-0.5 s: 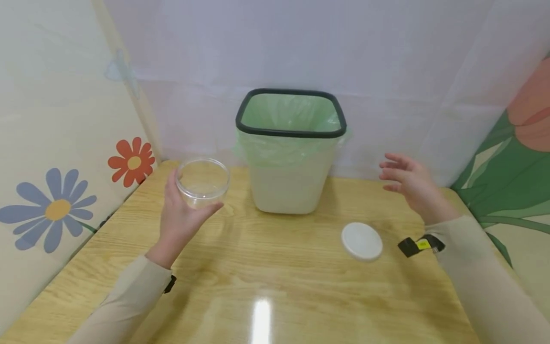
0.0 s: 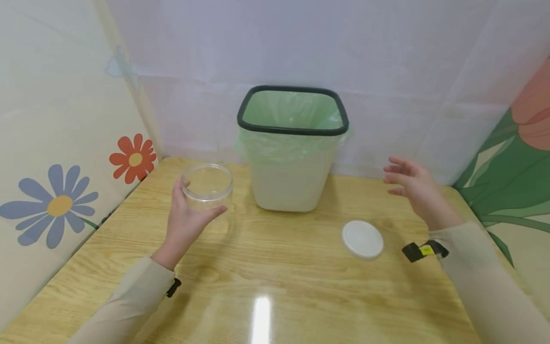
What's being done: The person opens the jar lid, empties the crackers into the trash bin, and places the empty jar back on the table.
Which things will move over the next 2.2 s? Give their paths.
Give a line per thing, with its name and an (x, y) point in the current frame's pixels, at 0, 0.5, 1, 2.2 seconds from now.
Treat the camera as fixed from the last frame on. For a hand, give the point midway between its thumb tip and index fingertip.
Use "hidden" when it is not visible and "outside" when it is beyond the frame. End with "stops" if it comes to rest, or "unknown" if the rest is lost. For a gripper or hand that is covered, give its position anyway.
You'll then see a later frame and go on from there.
clear plastic jar: (209, 195) (213, 202) (217, 209) (229, 217)
left hand: (195, 190) (199, 198) (203, 205) (211, 215)
right hand: (378, 164) (379, 169) (379, 174) (383, 183)

